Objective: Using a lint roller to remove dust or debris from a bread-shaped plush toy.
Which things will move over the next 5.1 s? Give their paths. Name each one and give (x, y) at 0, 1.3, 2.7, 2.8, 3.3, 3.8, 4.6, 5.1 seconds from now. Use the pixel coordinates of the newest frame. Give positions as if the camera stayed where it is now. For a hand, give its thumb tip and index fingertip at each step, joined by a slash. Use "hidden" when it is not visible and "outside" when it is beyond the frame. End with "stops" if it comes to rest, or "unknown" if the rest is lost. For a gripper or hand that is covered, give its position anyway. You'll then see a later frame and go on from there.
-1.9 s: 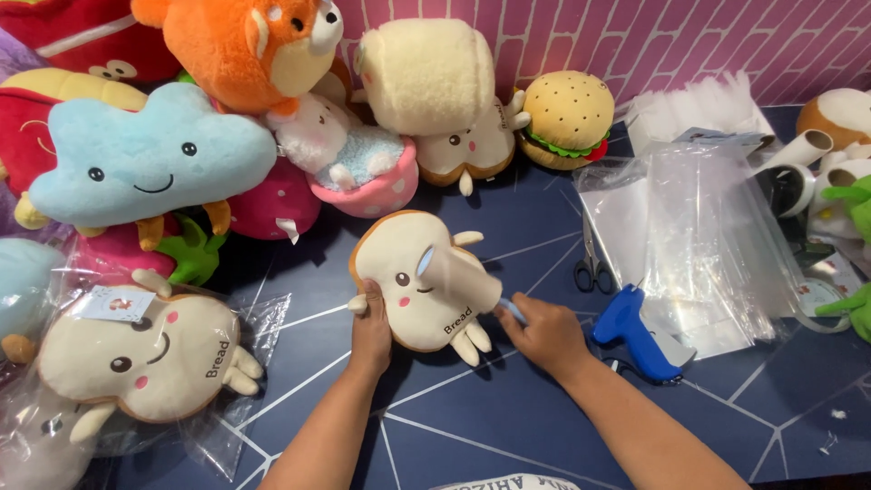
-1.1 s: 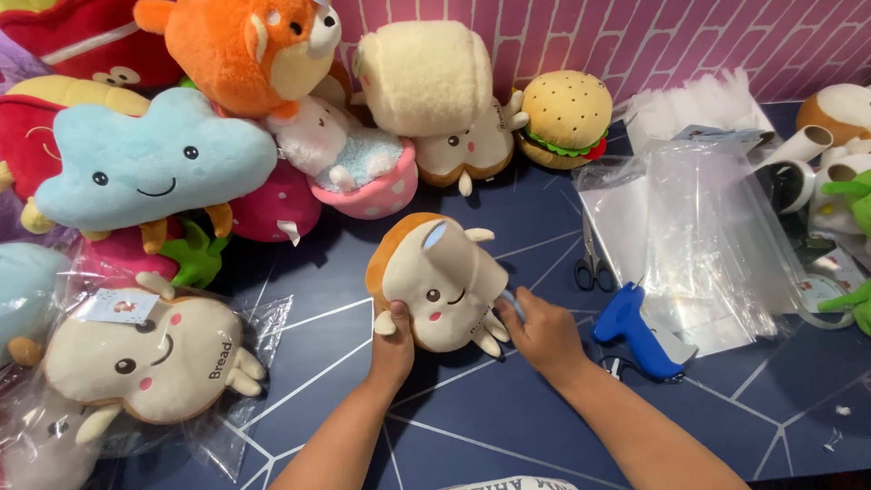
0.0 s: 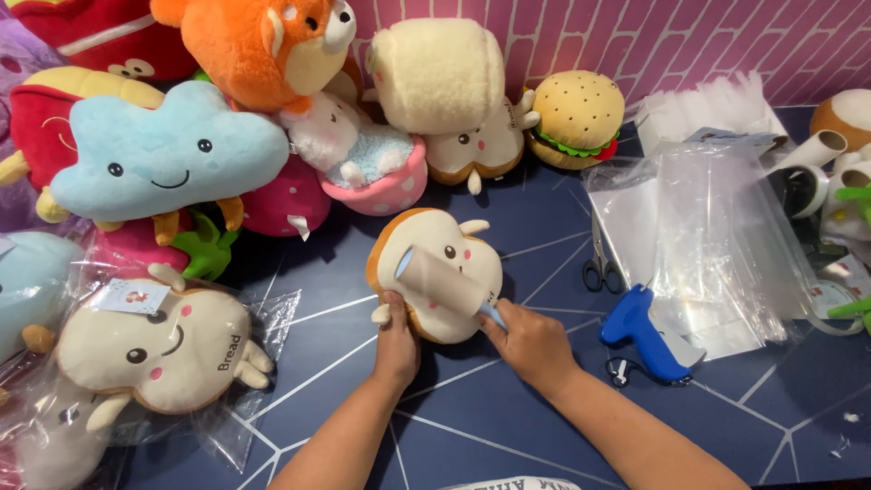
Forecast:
bread-shaped plush toy: (435, 275) (412, 269) (437, 281) (439, 273) (442, 274) (424, 267) (416, 274) (422, 280)
lint roller with blue handle: (445, 284) (450, 307) (462, 258) (440, 303) (431, 307) (436, 309) (454, 289) (489, 253)
left hand: (393, 283)/(402, 268) (354, 276)/(388, 271) (403, 293)/(395, 269) (400, 294)/(399, 272) (404, 290)/(409, 264) (379, 275)/(383, 263) (364, 278)/(377, 266) (365, 277)/(390, 271)
right hand: (483, 320)/(500, 319) (491, 332)/(509, 336) (492, 303)/(510, 305) (474, 332)/(495, 322) (470, 334)/(492, 324) (479, 332)/(499, 331) (491, 321)/(511, 324) (515, 293)/(522, 315)

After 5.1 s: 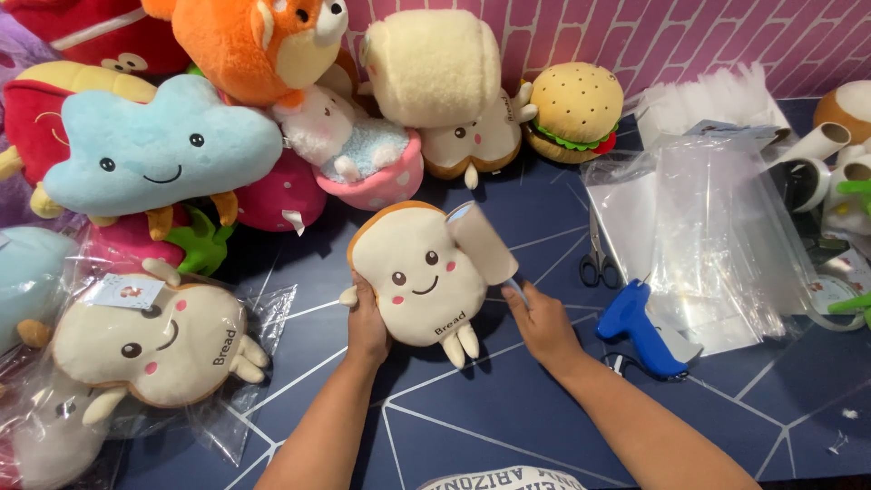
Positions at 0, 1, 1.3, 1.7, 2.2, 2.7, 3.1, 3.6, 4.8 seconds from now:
lint roller with blue handle: (485, 248) (493, 253) (458, 313) (466, 301) (435, 337) (414, 344) (450, 305) (425, 340) (496, 253)
left hand: (358, 271)/(385, 265) (436, 312)/(397, 273) (429, 307)/(392, 272) (430, 307)/(396, 273) (403, 296)/(389, 272) (390, 295)/(384, 273) (425, 311)/(386, 277) (418, 305)/(386, 281) (431, 316)/(387, 280)
right hand: (510, 288)/(517, 310) (522, 296)/(527, 297) (493, 333)/(510, 319) (496, 326)/(512, 318) (480, 352)/(500, 339) (464, 356)/(489, 354) (491, 336)/(508, 330) (473, 352)/(493, 338) (518, 299)/(524, 295)

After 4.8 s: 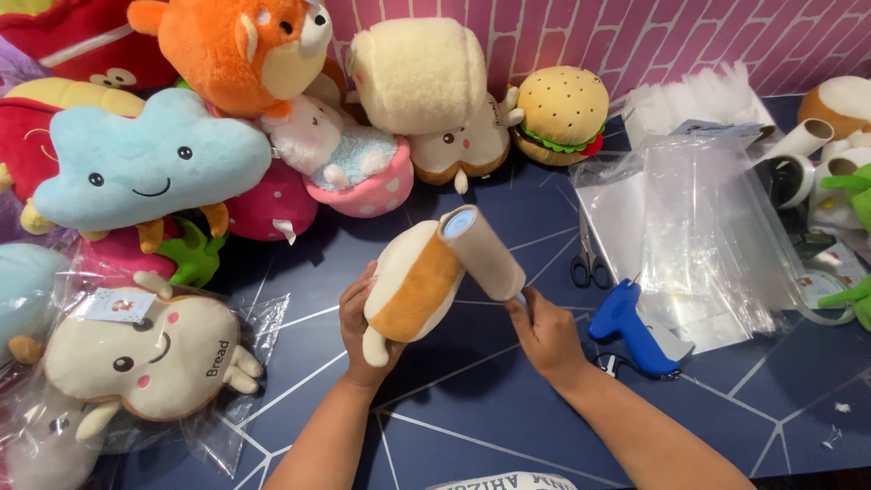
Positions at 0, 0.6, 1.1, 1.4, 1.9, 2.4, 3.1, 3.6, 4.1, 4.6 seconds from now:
bread-shaped plush toy: (414, 283) (423, 289) (413, 290) (404, 278) (409, 281) (422, 290) (424, 286) (431, 274) stops
lint roller with blue handle: (485, 256) (464, 257) (453, 274) (424, 354) (452, 326) (482, 244) (484, 242) (423, 299) (410, 302) (416, 297)
left hand: (421, 319)/(376, 285) (399, 287)/(375, 265) (363, 273)/(356, 257) (358, 273)/(348, 257) (355, 275)/(352, 256) (374, 278)/(365, 255) (375, 292)/(355, 257) (381, 308)/(374, 286) (399, 294)/(397, 278) (392, 293)/(382, 275)
right hand: (508, 300)/(514, 296) (493, 300)/(514, 307) (489, 309)/(508, 313) (477, 328)/(503, 345) (508, 293)/(532, 328) (514, 284)/(504, 309) (516, 278)/(522, 311) (471, 332)/(484, 315) (460, 336)/(474, 318) (465, 328)/(480, 307)

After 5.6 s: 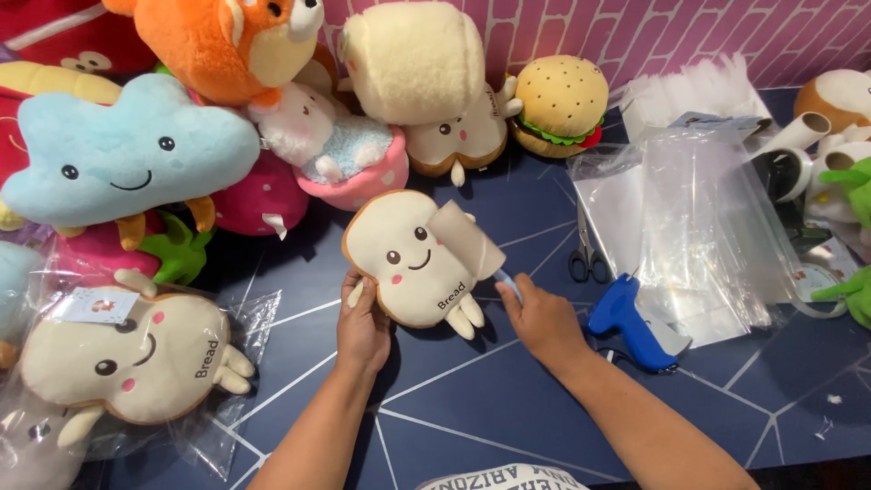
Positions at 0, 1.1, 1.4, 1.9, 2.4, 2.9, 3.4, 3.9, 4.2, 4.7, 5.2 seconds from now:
bread-shaped plush toy: (410, 259) (420, 269) stops
lint roller with blue handle: (470, 244) (456, 339) (459, 347) (459, 341) (457, 343) (462, 355) (456, 343) (456, 345) (462, 362) (459, 353) (443, 324)
left hand: (366, 280)/(362, 270) (361, 275)/(362, 263) (366, 279)/(363, 268) (361, 280)/(358, 271) (353, 286)/(354, 277) (355, 286)/(354, 283) (355, 286)/(356, 279) (349, 284)/(357, 281) (409, 300)/(363, 288) (418, 307)/(370, 259) (419, 311)/(367, 256)
right hand: (500, 292)/(519, 297) (503, 299)/(530, 314) (502, 304)/(529, 317) (505, 302)/(532, 318) (502, 306)/(526, 320) (503, 310)/(526, 325) (504, 303)/(527, 323) (502, 306)/(522, 322) (504, 313)/(530, 328) (503, 309)/(528, 324) (487, 320)/(505, 311)

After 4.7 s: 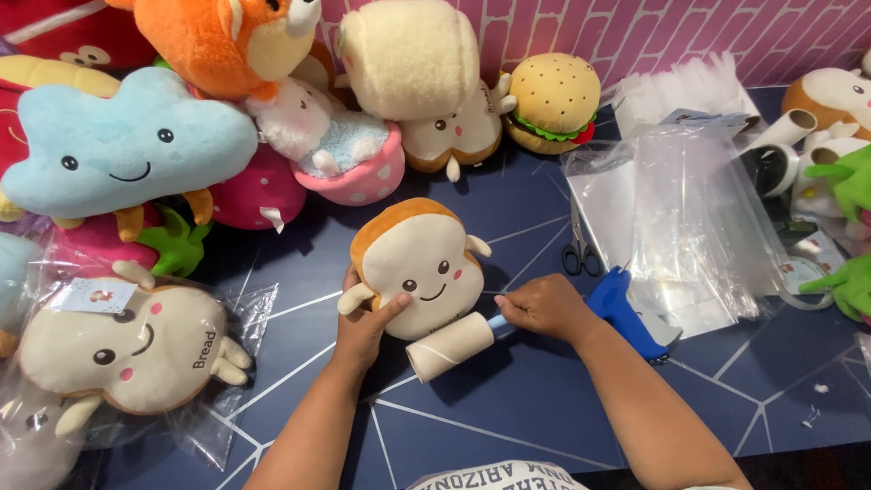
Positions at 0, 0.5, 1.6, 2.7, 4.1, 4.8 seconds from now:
lint roller with blue handle: (455, 344) (439, 316) (475, 227) (446, 268) (447, 257) (465, 233)
left hand: (414, 298)/(367, 252) (416, 303)/(364, 250) (449, 326)/(388, 256) (438, 318)/(378, 255) (431, 315)/(372, 255) (424, 303)/(370, 254)
right hand: (498, 301)/(522, 316) (482, 312)/(500, 304) (506, 280)/(510, 280) (485, 305)/(490, 292) (483, 299)/(490, 292) (492, 285)/(501, 285)

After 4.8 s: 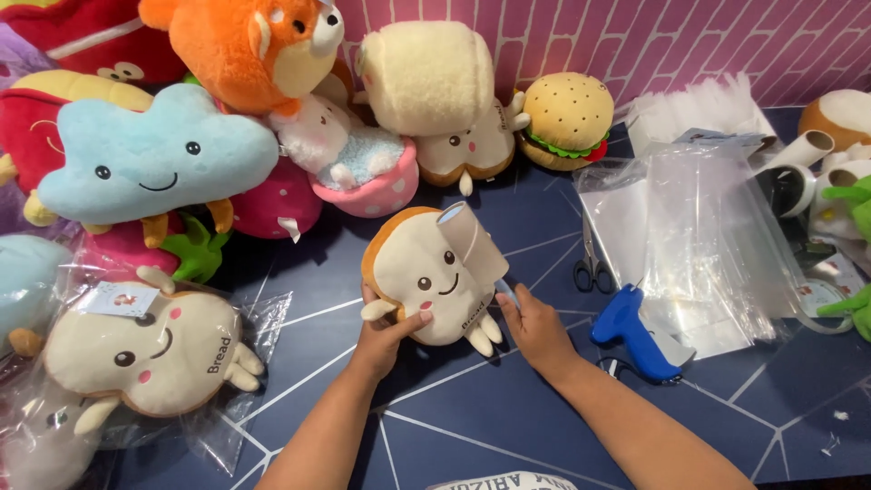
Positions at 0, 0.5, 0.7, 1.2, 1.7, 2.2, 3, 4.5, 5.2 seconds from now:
bread-shaped plush toy: (425, 276) (414, 276) (412, 269) (403, 264) (401, 264) (393, 272) (425, 288) (436, 284) (442, 281)
lint roller with blue handle: (475, 246) (450, 270) (433, 299) (424, 317) (429, 306) (442, 297) (460, 272) (479, 245) (431, 308)
left hand: (433, 316)/(381, 265) (365, 281)/(364, 261) (361, 277)/(362, 259) (354, 274)/(360, 256) (345, 275)/(363, 263) (334, 278)/(359, 266) (428, 306)/(375, 268) (438, 306)/(397, 265) (432, 308)/(395, 270)
right hand: (501, 300)/(510, 300) (488, 312)/(499, 312) (475, 327)/(491, 325) (471, 337)/(492, 334) (473, 330)/(493, 332) (486, 323)/(505, 328) (500, 301)/(516, 316) (514, 297)/(527, 307) (481, 333)/(498, 325)

